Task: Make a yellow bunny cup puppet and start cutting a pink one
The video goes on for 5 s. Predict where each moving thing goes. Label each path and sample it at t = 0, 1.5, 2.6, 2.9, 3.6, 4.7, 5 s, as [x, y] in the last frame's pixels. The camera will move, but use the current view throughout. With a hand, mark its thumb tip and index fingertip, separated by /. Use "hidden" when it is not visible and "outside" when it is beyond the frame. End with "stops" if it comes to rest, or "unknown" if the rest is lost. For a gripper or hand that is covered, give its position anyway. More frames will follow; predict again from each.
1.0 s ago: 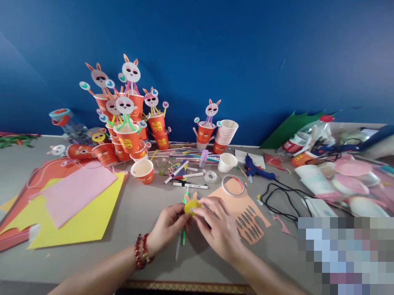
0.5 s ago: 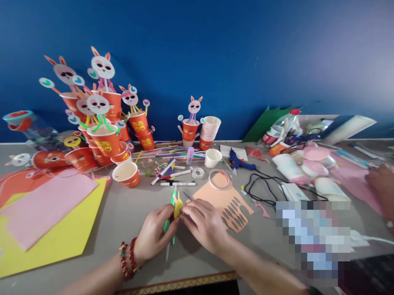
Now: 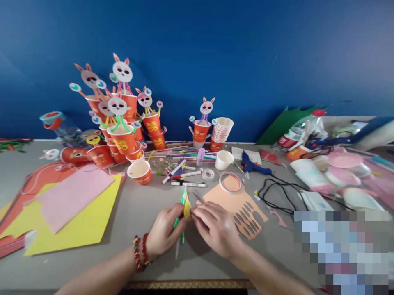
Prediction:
yellow paper bunny head: [187, 210] [189, 216] [190, 217] [190, 218] [184, 203] [192, 223] [201, 201]
left hand: [186, 215]/[185, 223] [188, 221]/[188, 229] [189, 223]/[188, 231] [189, 223]/[188, 232] [177, 205]/[178, 216] [185, 210]/[183, 222] [185, 206]/[178, 202]
right hand: [196, 214]/[190, 214] [197, 217]/[195, 224] [196, 219]/[195, 226] [197, 218]/[198, 226] [206, 210]/[207, 220] [201, 216]/[202, 219] [208, 201]/[210, 201]

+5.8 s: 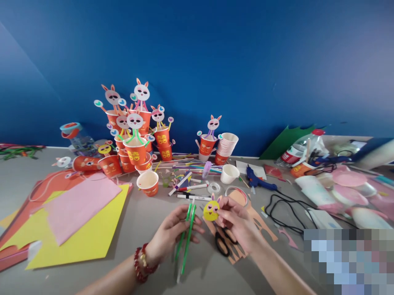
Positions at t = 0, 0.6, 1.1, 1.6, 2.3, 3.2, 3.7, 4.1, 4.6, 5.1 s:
yellow paper bunny head: [212, 211] [197, 207] [192, 211] [193, 211] [192, 209] [192, 209] [190, 210] [198, 256] stops
green and clear straw bundle: [187, 235] [175, 238] [185, 234] [187, 235] [190, 236] [190, 233] [188, 232] [187, 231] [186, 210] [188, 209]
left hand: [192, 221]/[194, 209] [193, 219]/[193, 214] [194, 221]/[195, 214] [196, 222]/[195, 214] [196, 218]/[197, 216] [196, 216]/[197, 216] [191, 216]/[194, 208] [192, 251]/[206, 242] [188, 241]/[205, 234] [185, 243]/[200, 238]
right hand: [218, 209]/[221, 209] [204, 205]/[204, 198] [200, 210]/[202, 200] [199, 209]/[199, 205] [199, 207]/[200, 204] [198, 208]/[200, 205] [193, 217]/[194, 215] [204, 247]/[199, 238] [206, 248]/[199, 242] [200, 246]/[198, 243]

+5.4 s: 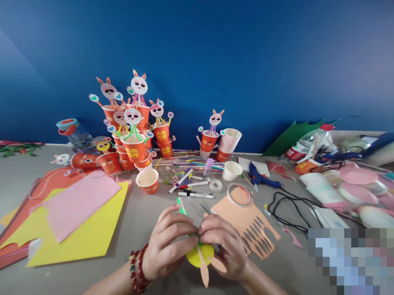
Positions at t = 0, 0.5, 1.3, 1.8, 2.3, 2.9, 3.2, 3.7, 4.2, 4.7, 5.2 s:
yellow paper bunny head: [200, 255] [199, 252] [199, 252] [198, 249] [214, 221] [206, 217] [204, 215] [201, 212] [200, 201] stops
green and clear straw bundle: [185, 216] [186, 217] [192, 222] [192, 222] [197, 240] [200, 257] [198, 257] [196, 253] [193, 237] stops
left hand: [188, 248]/[199, 242] [191, 253]/[199, 247] [191, 248]/[198, 244] [189, 246]/[201, 243] [195, 240]/[201, 226] [206, 238]/[203, 237] [203, 234]/[203, 233] [203, 234]/[200, 233] [198, 224]/[194, 229] [196, 221]/[194, 228] [197, 225]/[192, 226]
right hand: [205, 251]/[201, 244] [200, 246]/[199, 243] [205, 249]/[197, 245] [201, 247]/[199, 244] [211, 223]/[215, 221] [197, 219]/[205, 222] [196, 219]/[199, 218] [192, 222]/[196, 216] [194, 221]/[197, 218] [195, 225]/[196, 221] [191, 221]/[196, 221]

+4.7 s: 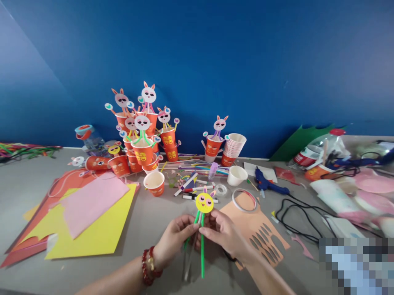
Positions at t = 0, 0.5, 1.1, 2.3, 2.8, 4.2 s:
yellow paper bunny head: [204, 202] [202, 203] [203, 203] [226, 200] [227, 211] [285, 234]
green and clear straw bundle: [197, 238] [200, 239] [205, 239] [211, 230] [210, 244] [237, 227]
red paper cup with punched holes: [155, 184] [155, 184] [155, 184] hidden [172, 208] [200, 221]
right hand: [200, 228]/[200, 224] [196, 223]/[200, 224] [200, 219]/[202, 222] [214, 213]/[212, 213] [215, 231]/[210, 228] [244, 226]/[245, 223]

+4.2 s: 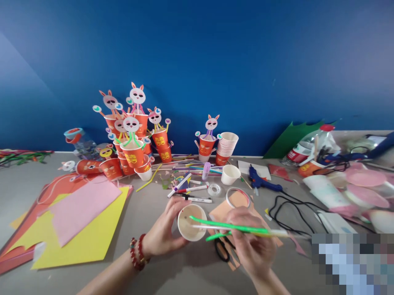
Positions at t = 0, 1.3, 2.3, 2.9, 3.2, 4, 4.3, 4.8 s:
yellow paper bunny head: [271, 234] [233, 252] [240, 244] [243, 242] [243, 241] [234, 248] [232, 236] [240, 239]
green and clear straw bundle: [225, 229] [206, 230] [208, 229] [207, 224] [207, 222] [205, 225] [205, 222] [209, 224]
left hand: [189, 235]/[192, 205] [191, 241]/[189, 205] [194, 243]/[189, 204] [193, 239]/[187, 202] [194, 238]/[188, 203] [195, 238]/[189, 203] [196, 240]/[192, 206] [193, 241]/[193, 208]
right hand: [232, 227]/[232, 224] [208, 237]/[203, 230] [211, 232]/[211, 231] [212, 227]/[213, 226] [212, 225]/[213, 224] [208, 229]/[208, 231] [209, 224]/[208, 226] [211, 225]/[209, 225]

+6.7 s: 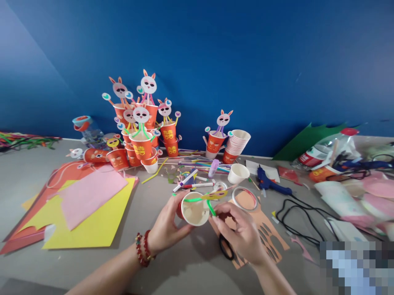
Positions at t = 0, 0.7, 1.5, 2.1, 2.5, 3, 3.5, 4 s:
yellow paper bunny head: [213, 197] [203, 183] [216, 214] [213, 208] [222, 236] [219, 207] [220, 218] [221, 222]
green and clear straw bundle: [204, 201] [204, 201] [204, 211] [204, 208] [208, 222] [205, 208] [207, 213] [210, 217]
red paper cup with punched holes: [194, 209] [198, 217] [198, 216] [197, 215] [196, 216] [197, 216] [198, 218] [200, 222]
left hand: [192, 222]/[189, 193] [195, 228]/[199, 202] [195, 228]/[199, 201] [196, 227]/[199, 201] [196, 229]/[199, 200] [198, 230]/[198, 201] [197, 231]/[199, 203] [201, 237]/[202, 206]
right hand: [215, 215]/[214, 216] [212, 215]/[210, 210] [214, 218]/[207, 217] [211, 215]/[204, 216] [207, 223]/[203, 222] [213, 219]/[212, 226] [216, 219]/[213, 226] [212, 224]/[207, 215]

